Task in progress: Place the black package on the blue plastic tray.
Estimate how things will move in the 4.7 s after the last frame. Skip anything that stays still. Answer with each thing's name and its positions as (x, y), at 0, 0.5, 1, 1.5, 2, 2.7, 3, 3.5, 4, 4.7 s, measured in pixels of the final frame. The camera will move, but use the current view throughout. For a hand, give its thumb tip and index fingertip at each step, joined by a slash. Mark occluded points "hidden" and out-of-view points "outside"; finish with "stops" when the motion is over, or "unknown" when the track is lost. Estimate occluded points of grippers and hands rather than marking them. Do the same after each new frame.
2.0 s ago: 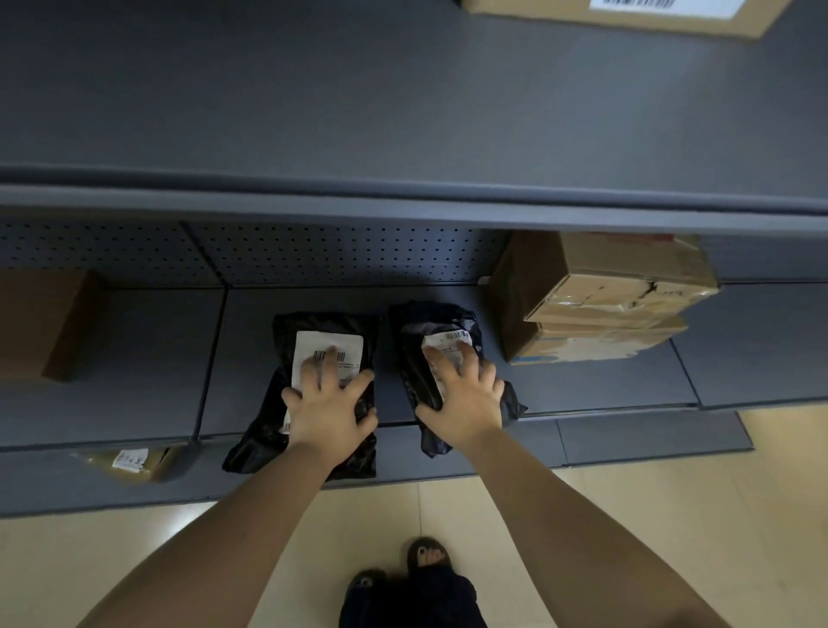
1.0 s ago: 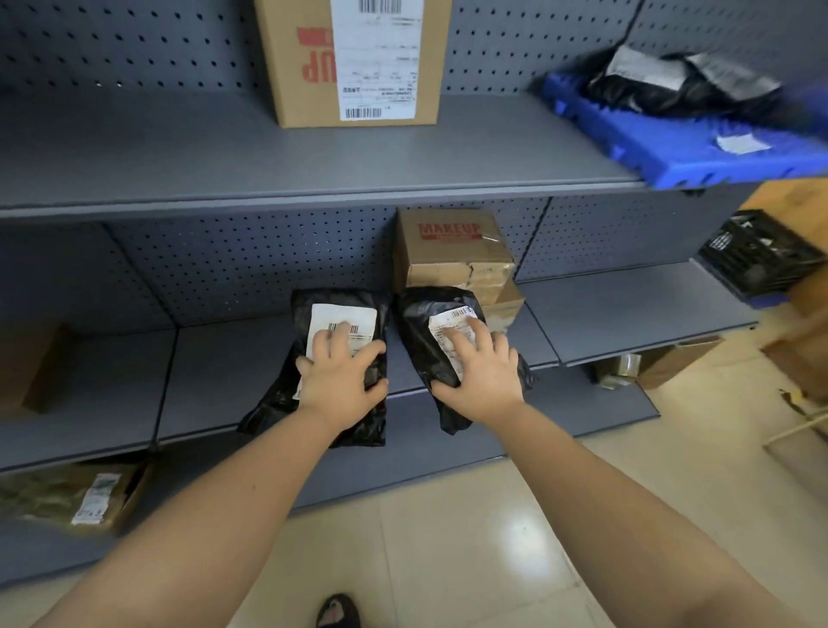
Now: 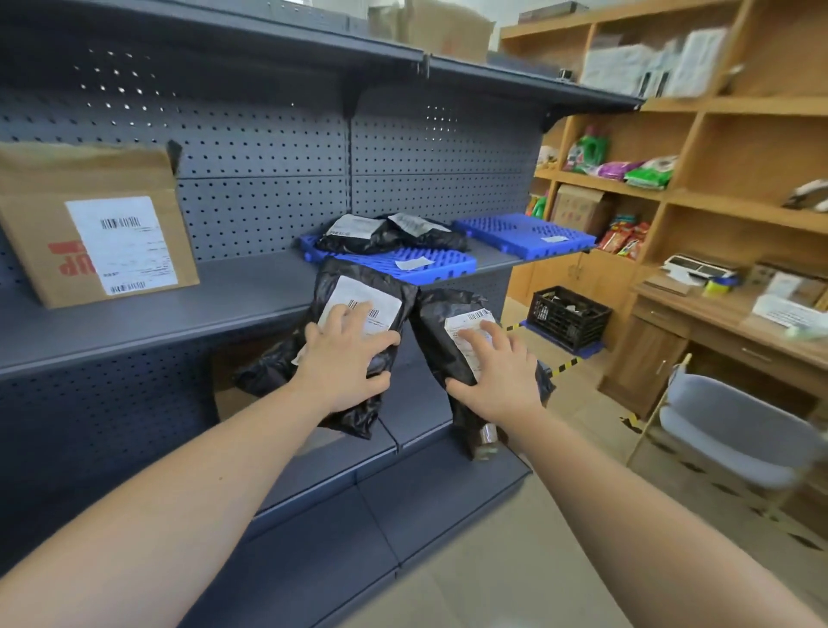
black plastic package with white label: (343, 339) (323, 242) (306, 181) (319, 175) (343, 184) (373, 196) (373, 196) (373, 196) (373, 196) hidden
black plastic package with white label: (468, 352) (455, 240) (382, 166) (373, 152) (399, 150) (440, 159) (440, 159) (440, 159) (440, 159) hidden
left hand: (387, 373)/(393, 339) (373, 283)/(380, 250) (350, 229)/(361, 202) (356, 218)/(371, 193) (372, 215)/(378, 184) (380, 198)/(372, 179) (361, 193)/(348, 169) (295, 198)/(276, 164) (214, 226)/(185, 192) outside
right hand: (448, 380)/(461, 334) (461, 310)/(472, 271) (421, 245)/(435, 209) (407, 219)/(427, 192) (412, 201)/(429, 184) (399, 193)/(408, 168) (388, 194)/(392, 168) (321, 197)/(320, 169) (237, 212)/(224, 176) outside

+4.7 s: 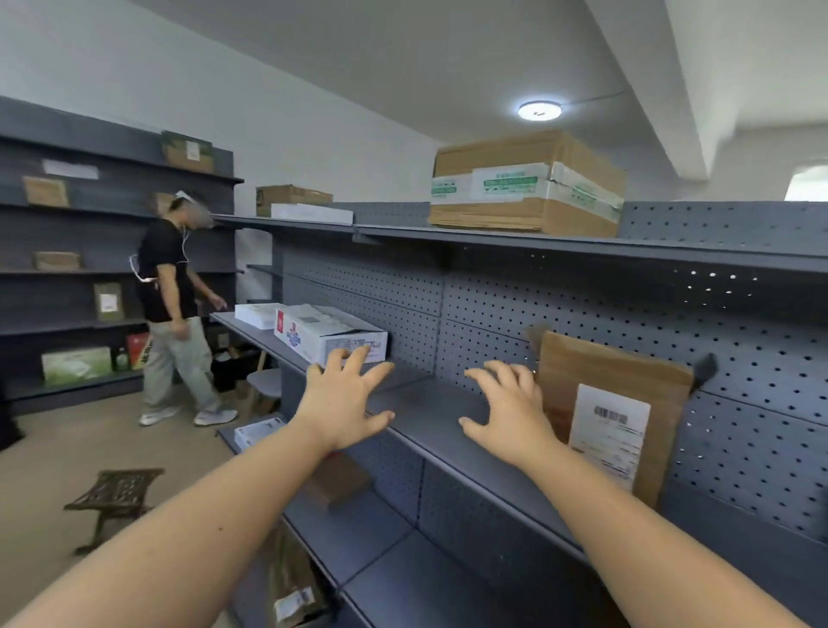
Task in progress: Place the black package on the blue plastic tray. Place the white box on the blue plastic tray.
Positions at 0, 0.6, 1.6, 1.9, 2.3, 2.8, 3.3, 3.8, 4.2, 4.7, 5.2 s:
small white box: (292, 212) (292, 212) (292, 212) (292, 212) (292, 212) (292, 212) (292, 212) (292, 212) (297, 215) (287, 214) (260, 209)
small white box: (326, 216) (326, 216) (326, 216) (326, 216) (326, 216) (326, 216) (326, 216) (326, 216) (327, 220) (320, 218) (298, 210)
left hand: (395, 409)/(389, 358) (208, 383)/(201, 338) (115, 337)/(96, 298) (114, 313)/(101, 274) (103, 310)/(92, 279) (102, 262)/(97, 235) (179, 224)/(179, 201) (254, 192)/(255, 172) (277, 209)/(289, 193) (261, 212)/(277, 200) (236, 221)/(237, 197)
right hand: (459, 413)/(466, 368) (282, 393)/(291, 352) (198, 333)/(194, 312) (187, 320)/(185, 303) (167, 312)/(165, 298) (162, 272)/(161, 260) (205, 226)/(206, 212) (260, 188)/(260, 177) (281, 215)/(287, 197) (260, 212)/(278, 202) (241, 213)/(243, 196)

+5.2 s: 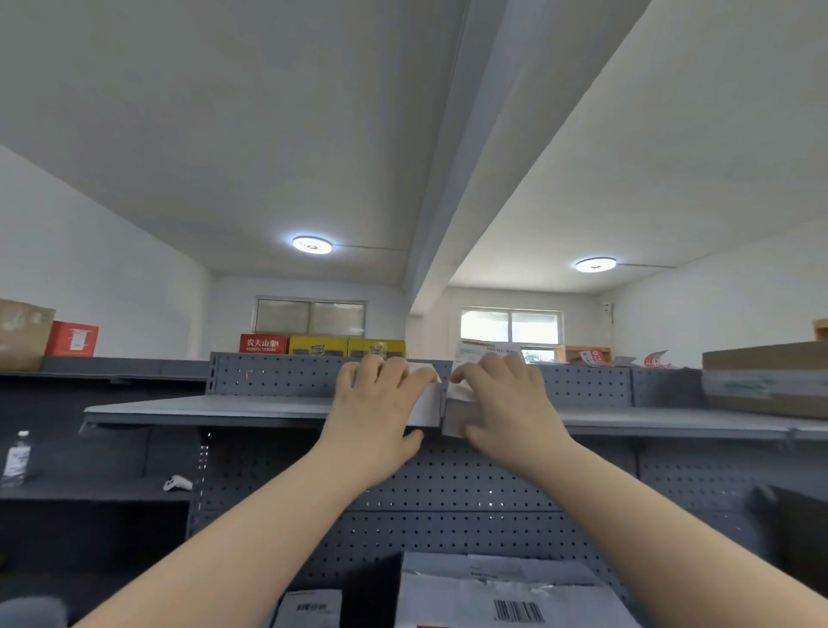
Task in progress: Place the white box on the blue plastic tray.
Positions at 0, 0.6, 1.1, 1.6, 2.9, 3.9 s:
small white box: (408, 394) (407, 392) (489, 395) (732, 395) outside outside
small white box: (476, 388) (484, 398) (595, 390) outside outside outside
left hand: (421, 435)/(432, 376) (392, 440)/(421, 381) (486, 435)/(518, 375) (758, 442)/(791, 370) outside outside
right hand: (465, 417)/(453, 374) (524, 447)/(489, 399) (652, 432)/(620, 373) outside outside outside

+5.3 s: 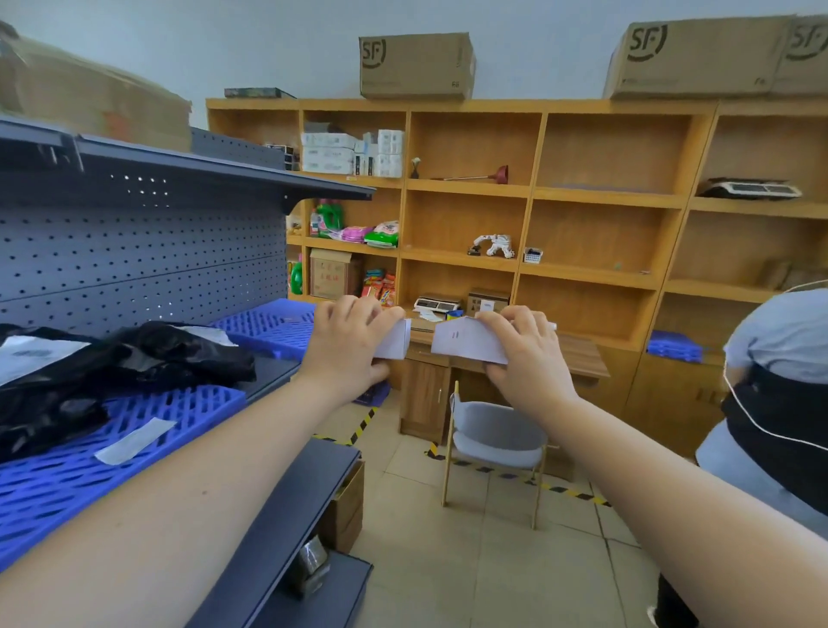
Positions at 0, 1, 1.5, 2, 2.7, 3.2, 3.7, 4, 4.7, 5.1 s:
small white box: (386, 337) (306, 277) (287, 277) (286, 288) (289, 294) (289, 294) hidden hidden hidden hidden
small white box: (472, 341) (357, 277) (333, 278) (313, 288) (313, 293) (313, 293) hidden hidden hidden hidden
left hand: (379, 364)/(391, 315) (301, 297)/(309, 265) (274, 295)/(281, 266) (268, 313)/(275, 285) (252, 301)/(241, 274) (166, 303)/(146, 268) outside unknown
right hand: (487, 357)/(481, 309) (370, 287)/(367, 258) (349, 292)/(334, 270) (333, 308)/(311, 284) (271, 296)/(261, 271) (189, 308)/(172, 271) outside outside unknown

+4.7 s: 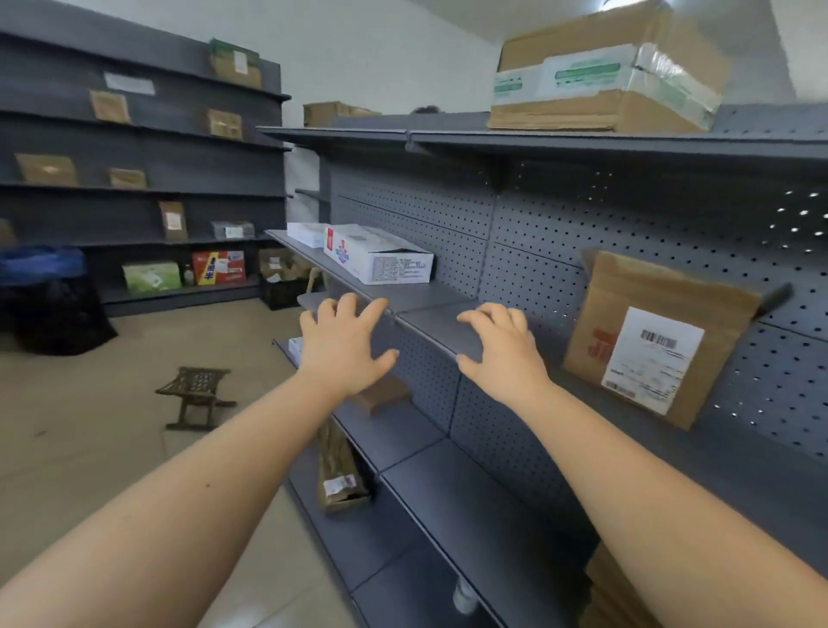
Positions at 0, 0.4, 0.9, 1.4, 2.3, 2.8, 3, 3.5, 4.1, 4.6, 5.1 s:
left hand: (396, 350)/(381, 299) (315, 331)/(295, 288) (279, 298)/(257, 260) (210, 305)/(187, 277) (172, 292)/(163, 274) (216, 269)/(209, 254) (230, 257)/(224, 241) (272, 230)/(271, 218) (297, 233)/(306, 226) (287, 237)/(293, 229) (284, 237)/(291, 231)
right hand: (458, 351)/(460, 315) (375, 339)/(374, 307) (305, 297)/(302, 273) (235, 307)/(225, 285) (206, 296)/(203, 281) (235, 277)/(233, 266) (246, 260)/(245, 248) (279, 233)/(283, 222) (293, 233)/(308, 231) (287, 236)/(303, 233) (288, 234)/(301, 235)

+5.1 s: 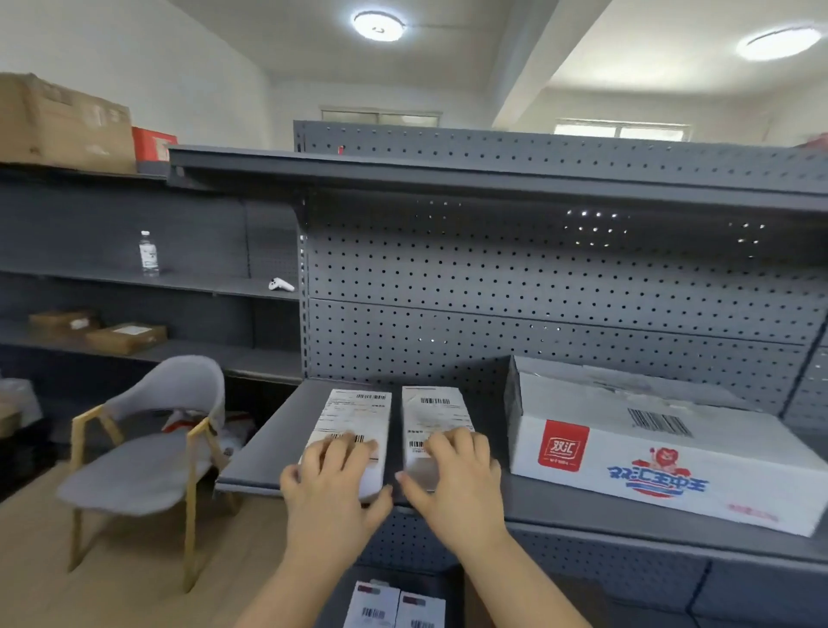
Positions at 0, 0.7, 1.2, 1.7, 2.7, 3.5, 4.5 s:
small white box with barcode label: (349, 436) (355, 432) (350, 435) (348, 437) (444, 348) outside hidden
small white box with barcode label: (437, 430) (439, 440) (445, 446) (436, 455) (600, 401) hidden hidden
left hand: (386, 491)/(370, 456) (380, 503)/(367, 457) (373, 493)/(363, 454) (370, 499)/(359, 462) (459, 399)/(458, 368) outside unknown
right hand: (400, 476)/(424, 457) (402, 483)/(426, 460) (392, 496)/(422, 470) (382, 505)/(414, 467) (564, 451)/(582, 418) unknown

